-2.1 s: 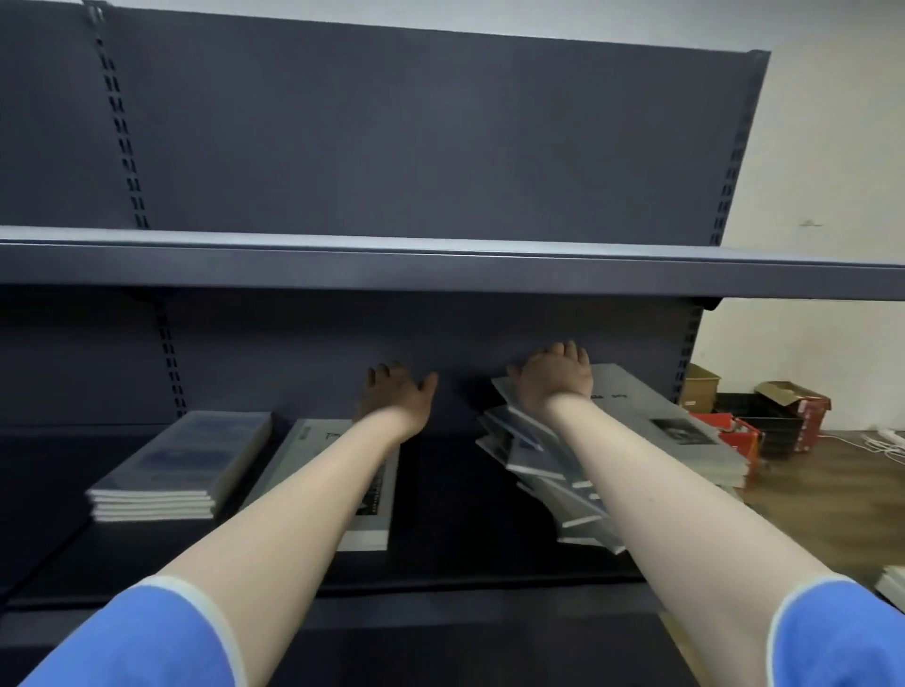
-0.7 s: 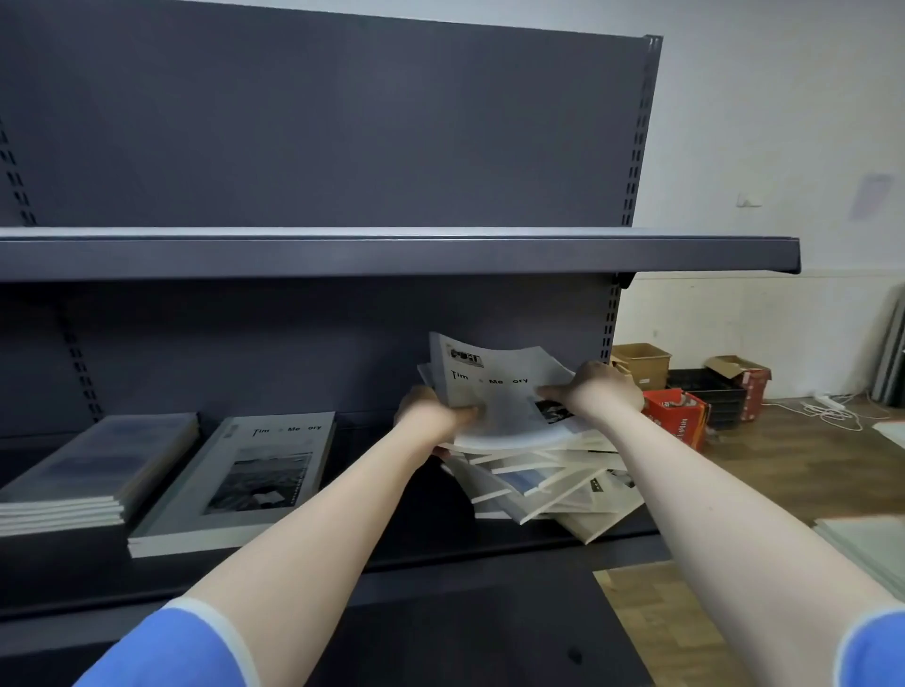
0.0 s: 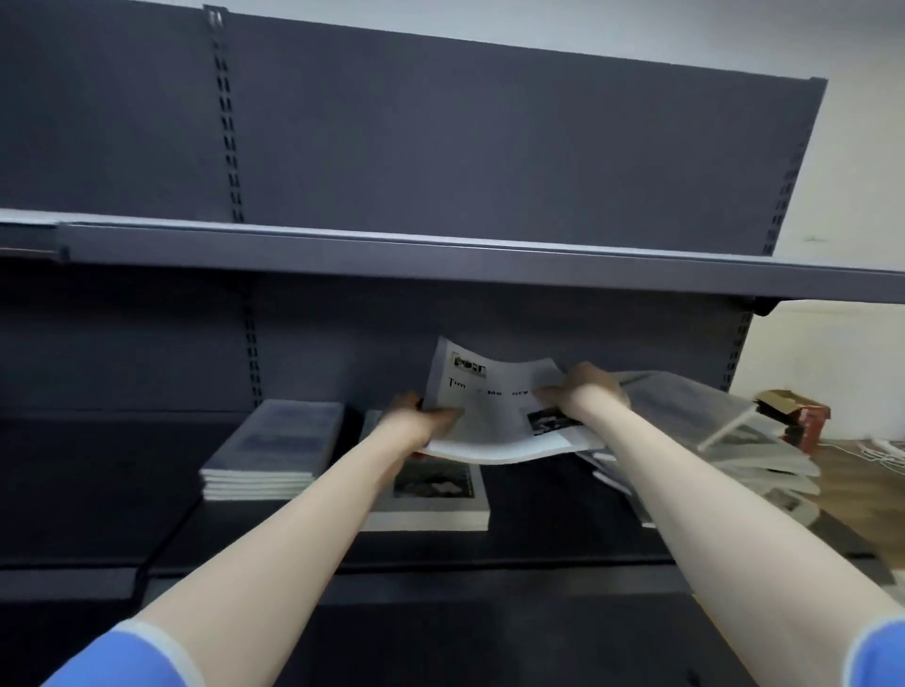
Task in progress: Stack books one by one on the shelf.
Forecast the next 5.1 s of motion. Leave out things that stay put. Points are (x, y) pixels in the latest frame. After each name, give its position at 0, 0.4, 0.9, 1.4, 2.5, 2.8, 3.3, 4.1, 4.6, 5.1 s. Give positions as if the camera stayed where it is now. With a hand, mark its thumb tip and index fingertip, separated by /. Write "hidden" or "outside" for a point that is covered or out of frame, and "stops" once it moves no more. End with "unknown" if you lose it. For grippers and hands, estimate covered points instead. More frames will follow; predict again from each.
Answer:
white Time Memory book with small photo: (498, 408) (417, 482) (413, 483) (417, 465) stops
left hand: (464, 402)/(443, 403) (369, 477)/(353, 471) (359, 489)/(336, 492) (369, 466)/(351, 470) (364, 465)/(351, 470) (361, 467)/(349, 468) (357, 467)/(348, 466) (397, 421)/(367, 420) (536, 385)/(507, 377) (654, 389)/(607, 386)
right hand: (543, 389)/(565, 389) (469, 454)/(483, 463) (466, 465)/(482, 465) (476, 457)/(481, 451) (475, 462)/(477, 455) (473, 464)/(476, 454) (474, 461)/(476, 452) (496, 405)/(508, 395) (630, 376)/(650, 368) (755, 403)/(788, 407)

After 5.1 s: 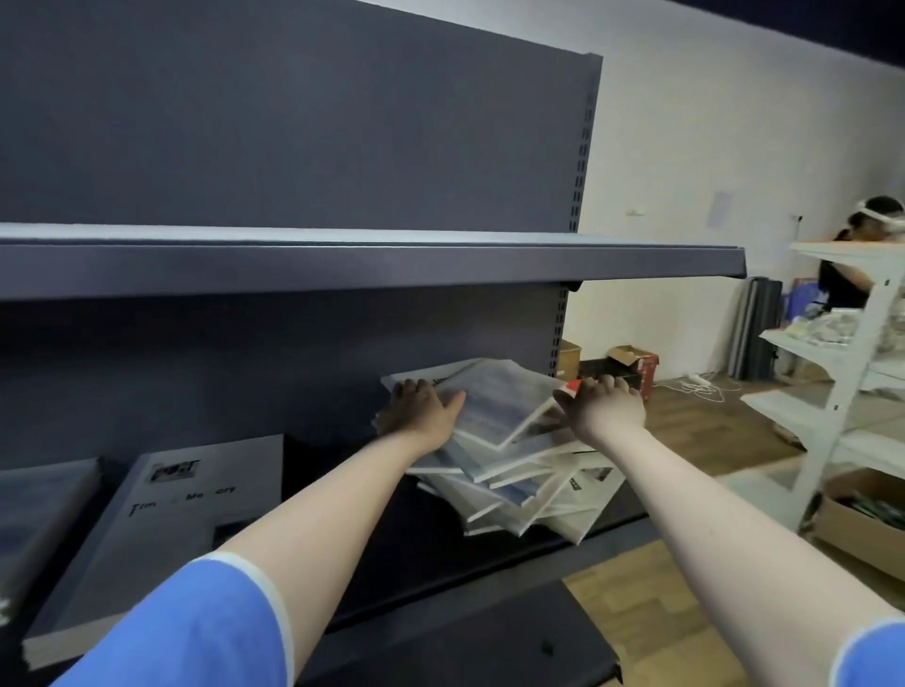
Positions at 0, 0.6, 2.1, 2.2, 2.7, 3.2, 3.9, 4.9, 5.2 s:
small blue One Day book: (495, 401) (492, 405) (138, 475) (94, 492) outside outside outside outside outside
left hand: (461, 387)/(422, 388) (481, 401)/(441, 380) (73, 474)/(24, 466) (25, 492)/outside outside outside outside outside outside
right hand: (559, 387)/(590, 384) (542, 384)/(566, 398) (169, 434)/(209, 431) (130, 449)/(177, 441) (39, 509)/(100, 498) (67, 507)/(96, 486) (69, 486)/(91, 464) (61, 475)/(86, 457) (65, 482)/(86, 461)

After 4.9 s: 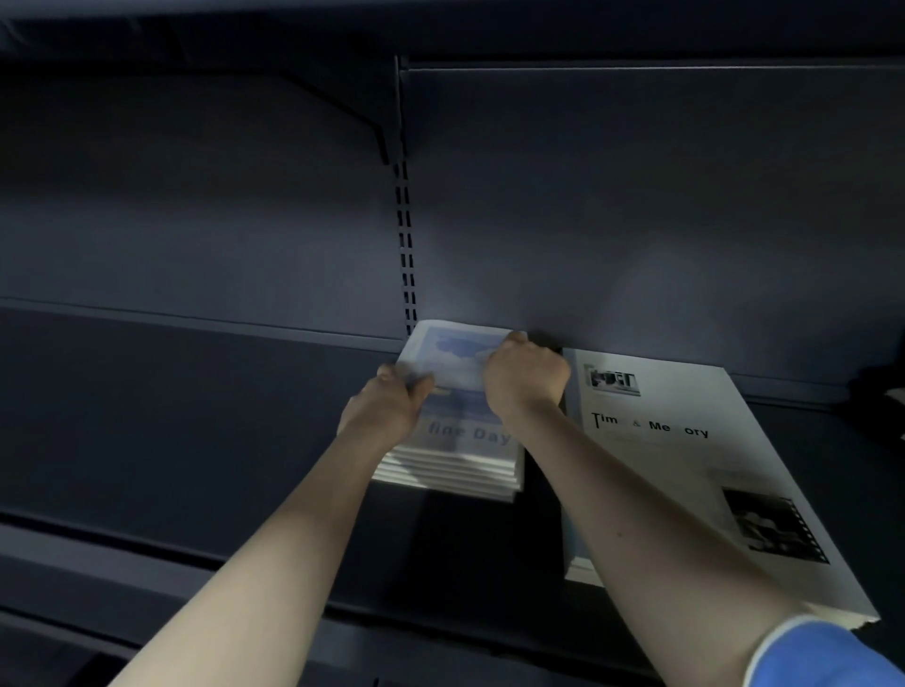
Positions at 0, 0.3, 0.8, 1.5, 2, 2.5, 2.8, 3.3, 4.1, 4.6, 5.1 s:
white Time Memory book with landscape photo: outside outside outside outside outside outside outside outside (685, 482) (679, 458) (677, 458)
left hand: (428, 370)/(391, 380) (428, 373)/(388, 380) (459, 381)/(403, 348) outside/(805, 326) outside outside outside outside (620, 472)/(567, 464) (585, 445)/(551, 427) (573, 452)/(560, 439)
right hand: (514, 353)/(524, 338) (516, 362)/(525, 342) (553, 377)/(580, 349) outside outside outside outside outside (779, 465)/(792, 476) (763, 437)/(773, 455) (752, 436)/(760, 422)

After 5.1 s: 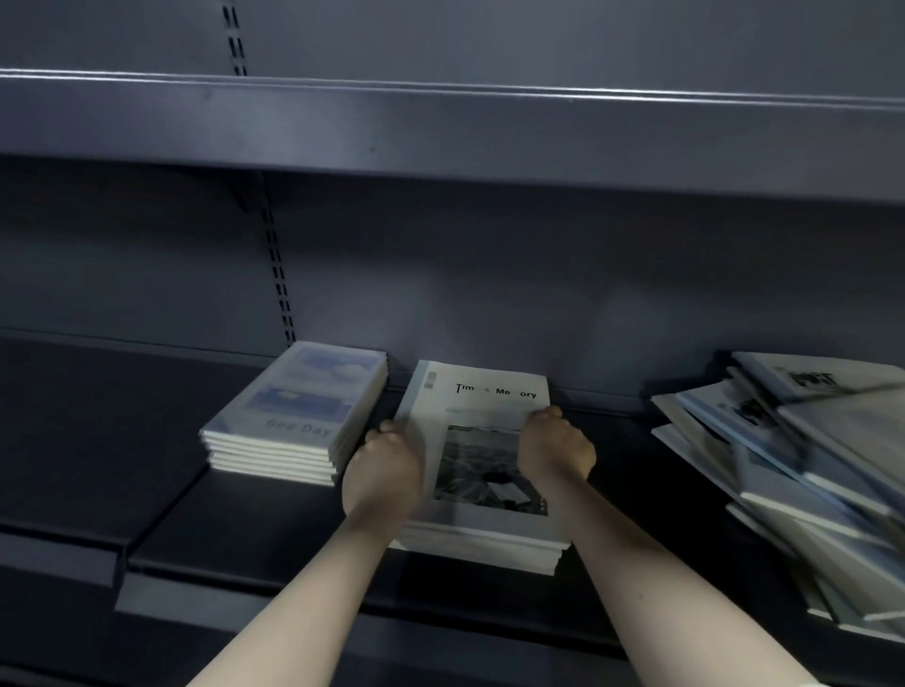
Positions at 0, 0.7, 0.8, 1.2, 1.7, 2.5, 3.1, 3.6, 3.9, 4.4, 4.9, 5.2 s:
small blue One Day book: (863, 432) (863, 432) (863, 432) (863, 432) (863, 432) (863, 432) (838, 435) (801, 405) (687, 396) (453, 425) (349, 444) (329, 436)
left hand: (385, 442)/(385, 435) (385, 446)/(384, 429) (384, 448)/(383, 431) (425, 428)/(396, 429) (644, 388)/(582, 356) outside/(859, 383) outside/(817, 397) (854, 401)/(803, 406) (705, 389)/(663, 398) (419, 414)/(388, 405) (289, 430)/(258, 418) (265, 421)/(229, 420)
right hand: (541, 432)/(555, 422) (540, 434)/(553, 420) (541, 434)/(553, 420) (575, 411)/(594, 386) (840, 376)/(870, 348) outside outside outside (770, 371)/(806, 366) (486, 399)/(517, 404) (365, 409)/(405, 411) (351, 398)/(405, 383)

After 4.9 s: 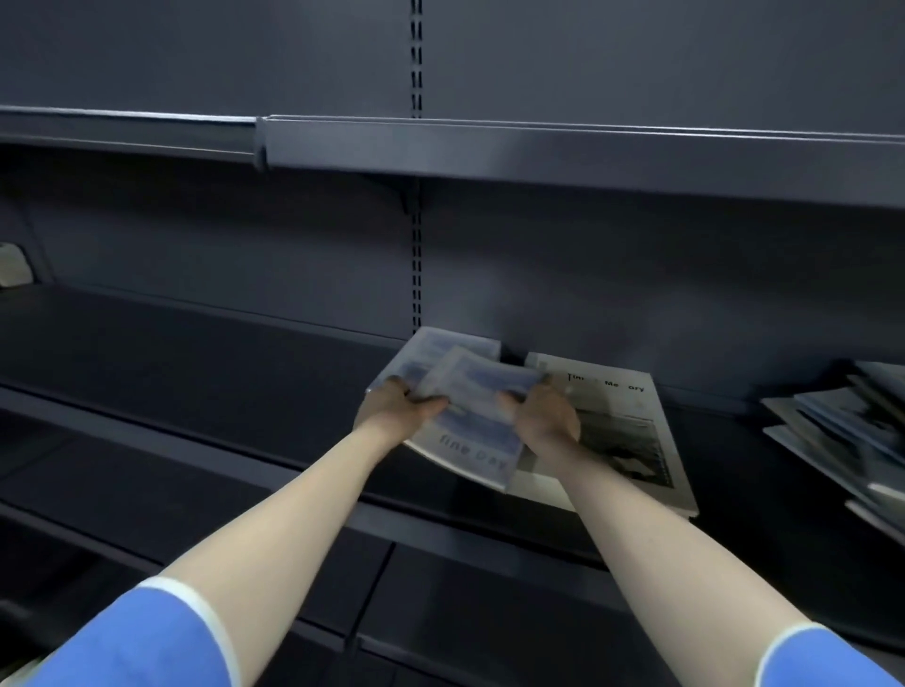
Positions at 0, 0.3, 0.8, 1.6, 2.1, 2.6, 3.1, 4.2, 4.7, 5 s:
small blue One Day book: (472, 416) (455, 407) (441, 387) (444, 373) (445, 372) (435, 365) stops
white Time Memory book with small photo: (887, 382) (887, 382) (887, 382) (887, 382) (887, 382) (887, 382) (887, 382) (887, 382) outside outside
left hand: (444, 394)/(410, 384) (423, 385)/(389, 383) (407, 363)/(388, 370) (407, 347)/(392, 362) (407, 347)/(390, 362) (425, 334)/(398, 328) (543, 332)/(511, 323) outside outside outside
right hand: (501, 384)/(529, 391) (486, 375)/(527, 367) (471, 354)/(508, 350) (483, 340)/(499, 346) (490, 350)/(503, 348) (503, 336)/(523, 339) (652, 348)/(671, 342) outside outside outside

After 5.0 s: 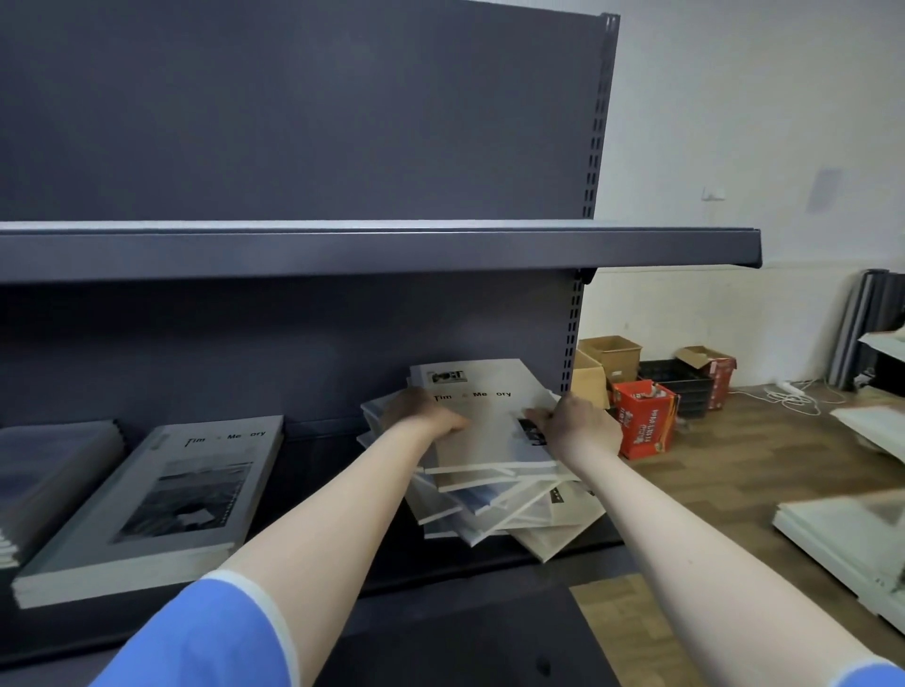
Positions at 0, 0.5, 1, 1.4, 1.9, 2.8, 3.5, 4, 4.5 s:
white Time Memory book with small photo: (484, 412) (462, 411) (430, 400) (350, 407) (231, 449) (177, 497) (188, 488) (182, 485) (172, 488)
left hand: (462, 417)/(433, 409) (427, 415)/(405, 406) (374, 398)/(366, 401) (288, 401)/(283, 407) (142, 444)/(149, 443) (99, 500)/(80, 521) (114, 486)/(98, 504) (113, 485)/(91, 497) (170, 423)/(128, 399)
right hand: (529, 401)/(567, 406) (505, 404)/(542, 408) (470, 388)/(504, 395) (380, 386)/(419, 390) (258, 415)/(301, 408) (223, 456)/(266, 453) (265, 447)/(281, 447) (252, 462)/(272, 453) (303, 400)/(340, 368)

